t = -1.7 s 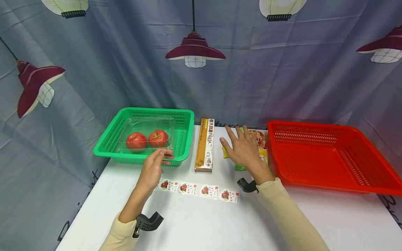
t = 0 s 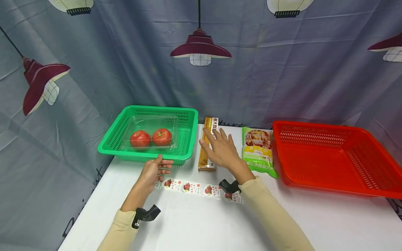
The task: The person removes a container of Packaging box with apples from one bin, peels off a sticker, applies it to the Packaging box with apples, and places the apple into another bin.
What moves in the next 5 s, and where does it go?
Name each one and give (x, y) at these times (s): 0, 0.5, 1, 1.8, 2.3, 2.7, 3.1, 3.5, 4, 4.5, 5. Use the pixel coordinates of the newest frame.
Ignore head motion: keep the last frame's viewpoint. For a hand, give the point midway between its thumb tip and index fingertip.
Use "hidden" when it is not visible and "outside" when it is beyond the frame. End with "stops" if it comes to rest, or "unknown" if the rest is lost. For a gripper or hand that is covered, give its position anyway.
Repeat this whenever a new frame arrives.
right hand: (205, 135) (192, 134) (181, 132) (173, 129) (171, 128) (171, 127) (173, 126) (174, 127) (172, 128) (169, 129) (168, 128)

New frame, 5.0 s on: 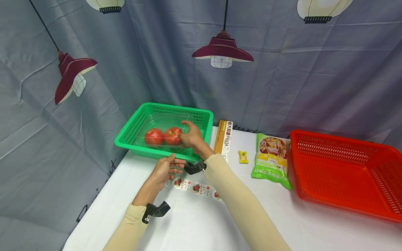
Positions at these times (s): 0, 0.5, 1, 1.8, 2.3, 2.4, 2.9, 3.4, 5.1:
clear plastic box of apples: (164, 131) (164, 130) (164, 129) (170, 127) (173, 129) (174, 129) (177, 130) (181, 134) (209, 184)
right hand: (183, 128) (184, 128) (185, 127) (193, 125) (197, 127) (199, 126) (207, 129) (215, 133) (249, 189)

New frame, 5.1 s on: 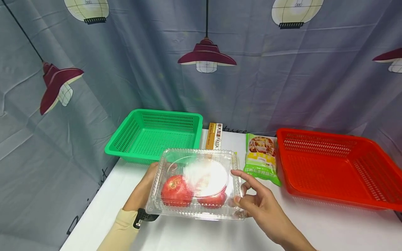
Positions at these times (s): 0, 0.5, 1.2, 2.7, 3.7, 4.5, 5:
clear plastic box of apples: (197, 183) (200, 208) (200, 218) stops
strip of fruit stickers: (196, 192) (196, 192) (196, 192) (193, 178) (201, 188) (202, 183) (193, 175)
single fruit sticker: hidden hidden hidden (161, 166) (181, 175) (185, 177) (200, 176)
left hand: (172, 165) (173, 163) (154, 179) (168, 165) (194, 174) (185, 165) (176, 164)
right hand: (237, 186) (241, 211) (237, 228) (240, 179) (192, 173) (191, 175) (195, 179)

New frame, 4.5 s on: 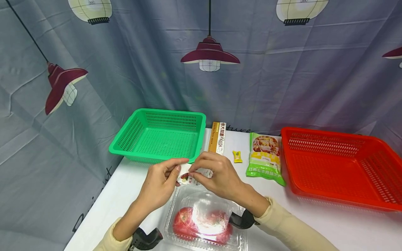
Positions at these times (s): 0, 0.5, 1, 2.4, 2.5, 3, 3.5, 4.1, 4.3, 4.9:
strip of fruit stickers: (204, 183) (196, 174) (192, 177) (201, 180) stops
single fruit sticker: (187, 176) (202, 175) (203, 188) (206, 214) stops
left hand: (188, 164) (178, 164) (165, 168) (162, 172) (163, 172) (165, 173) (170, 175) (178, 194) (177, 194) (182, 206)
right hand: (193, 175) (197, 179) (209, 182) (213, 210) (213, 210) (209, 213) (211, 232) (244, 221) (259, 213) (301, 196)

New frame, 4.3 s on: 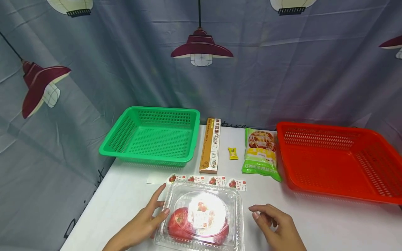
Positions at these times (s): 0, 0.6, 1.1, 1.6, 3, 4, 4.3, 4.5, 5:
clear plastic box of apples: (200, 218) (200, 218) (202, 218) (212, 210) (288, 159) (335, 153) (342, 152) (345, 156) (335, 160)
single fruit sticker: (201, 215) (201, 216) (203, 217) (212, 204) (284, 150) (333, 144) (341, 144) (345, 149) (337, 154)
left hand: (171, 196) (176, 208) (179, 209) (186, 196) (255, 145) (304, 139) (313, 140) (319, 144) (317, 149)
right hand: (255, 212) (297, 193) (321, 194) (324, 197) stops

